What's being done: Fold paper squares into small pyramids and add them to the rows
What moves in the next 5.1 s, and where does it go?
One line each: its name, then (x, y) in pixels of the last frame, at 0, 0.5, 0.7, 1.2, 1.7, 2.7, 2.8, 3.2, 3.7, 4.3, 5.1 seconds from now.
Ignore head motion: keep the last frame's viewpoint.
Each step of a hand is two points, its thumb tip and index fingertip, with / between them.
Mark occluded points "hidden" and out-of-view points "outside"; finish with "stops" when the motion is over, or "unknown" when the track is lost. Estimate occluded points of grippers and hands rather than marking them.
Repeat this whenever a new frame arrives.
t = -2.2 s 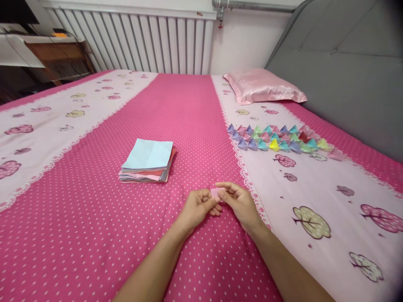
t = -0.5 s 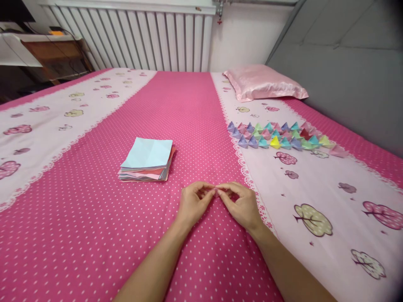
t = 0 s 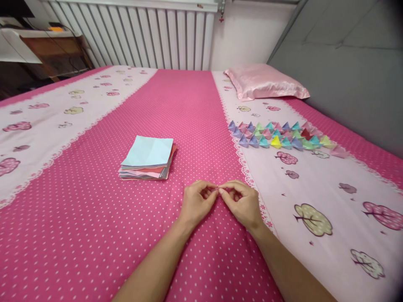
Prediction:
pink folded paper pyramid: (218, 190) (218, 190) (218, 190) (218, 192) (217, 191) (217, 194) (217, 194) (218, 195) (217, 195) (216, 198) (216, 194)
left hand: (218, 191)/(218, 190) (216, 192)/(218, 193) (216, 192)/(218, 192) (216, 190)/(217, 190) (208, 189)/(211, 186) (208, 193)/(212, 191) (208, 194)/(212, 192) (207, 195)/(210, 196) (212, 197)/(214, 198) (213, 202)/(214, 201) (213, 195)/(212, 198)
right hand: (222, 190)/(220, 189) (222, 191)/(220, 192) (222, 191)/(220, 192) (222, 187)/(219, 190) (225, 184)/(222, 188) (226, 190)/(224, 192) (226, 191)/(225, 192) (228, 192)/(222, 190) (225, 197)/(222, 193) (220, 200)/(213, 195) (220, 196)/(215, 194)

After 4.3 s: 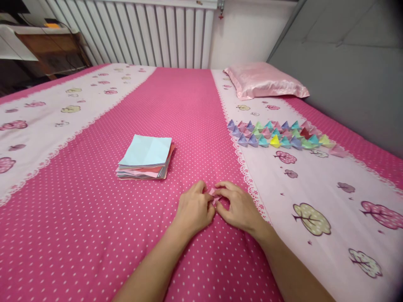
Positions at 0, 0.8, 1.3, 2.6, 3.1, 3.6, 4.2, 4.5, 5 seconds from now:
left hand: (211, 202)/(213, 200) (212, 195)/(211, 197) (213, 195)/(216, 195) (211, 193)/(214, 190) (209, 194)/(213, 194) (208, 191)/(210, 191) (212, 191)/(212, 194) (211, 190)/(212, 194) (212, 190)/(215, 189)
right hand: (218, 200)/(212, 195) (218, 196)/(213, 194) (221, 193)/(216, 191) (222, 193)/(217, 189) (225, 195)/(223, 195) (222, 192)/(220, 193) (220, 188)/(218, 193) (219, 187)/(215, 191) (222, 193)/(213, 191)

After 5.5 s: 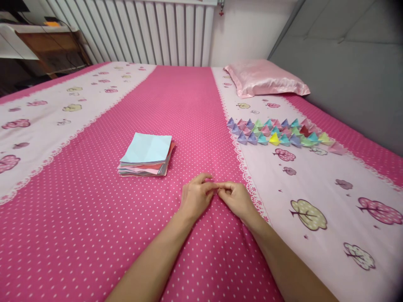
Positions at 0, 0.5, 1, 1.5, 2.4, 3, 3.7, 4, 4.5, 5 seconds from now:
left hand: (212, 188)/(218, 185) (210, 188)/(212, 189) (212, 193)/(213, 198) (210, 195)/(215, 199) (212, 194)/(213, 196) (209, 193)/(214, 196) (212, 192)/(212, 197) (211, 192)/(212, 197) (211, 193)/(213, 197) (215, 183)/(215, 181)
right hand: (220, 190)/(212, 186) (219, 192)/(218, 191) (222, 193)/(223, 196) (221, 190)/(215, 193) (219, 197)/(218, 198) (222, 196)/(218, 196) (220, 193)/(217, 194) (220, 192)/(218, 194) (218, 191)/(216, 197) (217, 195)/(218, 188)

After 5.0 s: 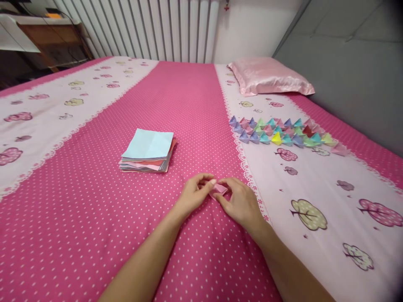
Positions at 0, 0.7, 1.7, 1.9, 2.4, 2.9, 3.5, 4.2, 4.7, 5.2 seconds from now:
pink folded paper pyramid: (218, 190) (208, 183) (205, 182) (205, 181) (242, 156) (334, 146) (328, 144) (321, 153) stops
left hand: (215, 181)/(215, 178) (203, 169)/(211, 168) (201, 167)/(213, 168) (201, 167)/(212, 166) (202, 164)/(212, 164) (204, 167)/(213, 168) (201, 167)/(210, 169) (213, 178)/(214, 174) (163, 243)/(164, 213) (64, 241)/(57, 216)
right hand: (218, 193)/(218, 186) (215, 192)/(213, 190) (212, 194)/(207, 193) (213, 193)/(207, 191) (252, 169)/(246, 168) (342, 153)/(337, 150) (339, 149)/(335, 146) (344, 249)/(350, 235) (351, 266)/(356, 252) (348, 263)/(350, 250)

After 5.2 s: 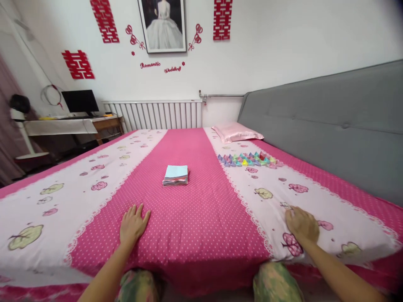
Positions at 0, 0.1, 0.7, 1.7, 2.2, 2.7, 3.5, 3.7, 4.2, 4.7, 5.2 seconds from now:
left hand: (149, 213)/(141, 205) (148, 212)/(141, 206) (147, 211)/(141, 207) (145, 214)/(141, 210) (144, 215)/(140, 210) (144, 215)/(140, 211) (186, 171)/(181, 166) (190, 174)/(182, 169) (190, 175)/(186, 175) (187, 173)/(186, 178) (186, 175)/(186, 174)
right hand: (288, 210)/(292, 207) (288, 210)/(291, 207) (289, 210)/(291, 208) (290, 212)/(291, 209) (288, 212)/(290, 209) (286, 205)/(289, 205) (225, 174)/(226, 172) (225, 174)/(225, 174) stops

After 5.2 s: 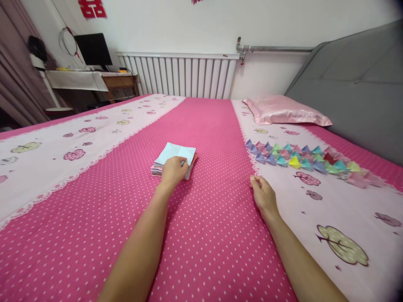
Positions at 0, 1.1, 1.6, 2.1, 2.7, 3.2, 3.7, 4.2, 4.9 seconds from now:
light blue paper square: (176, 154) (176, 154) (176, 153) (176, 153) (176, 154) (175, 153) (224, 203) (234, 209) (220, 208)
left hand: (185, 163)/(186, 161) (192, 165)/(187, 162) (187, 163)/(187, 164) (189, 164)/(187, 167) (190, 166)/(187, 166) (182, 156)/(182, 156) (250, 222)/(252, 223) (236, 197)/(229, 184) (217, 193)/(207, 178)
right hand: (252, 177)/(250, 178) (252, 178)/(250, 177) (251, 178)/(249, 178) (251, 178)/(249, 178) (251, 178)/(249, 178) (251, 178)/(249, 178) (256, 174)/(251, 178) (244, 178)/(238, 166) (224, 198)/(234, 183)

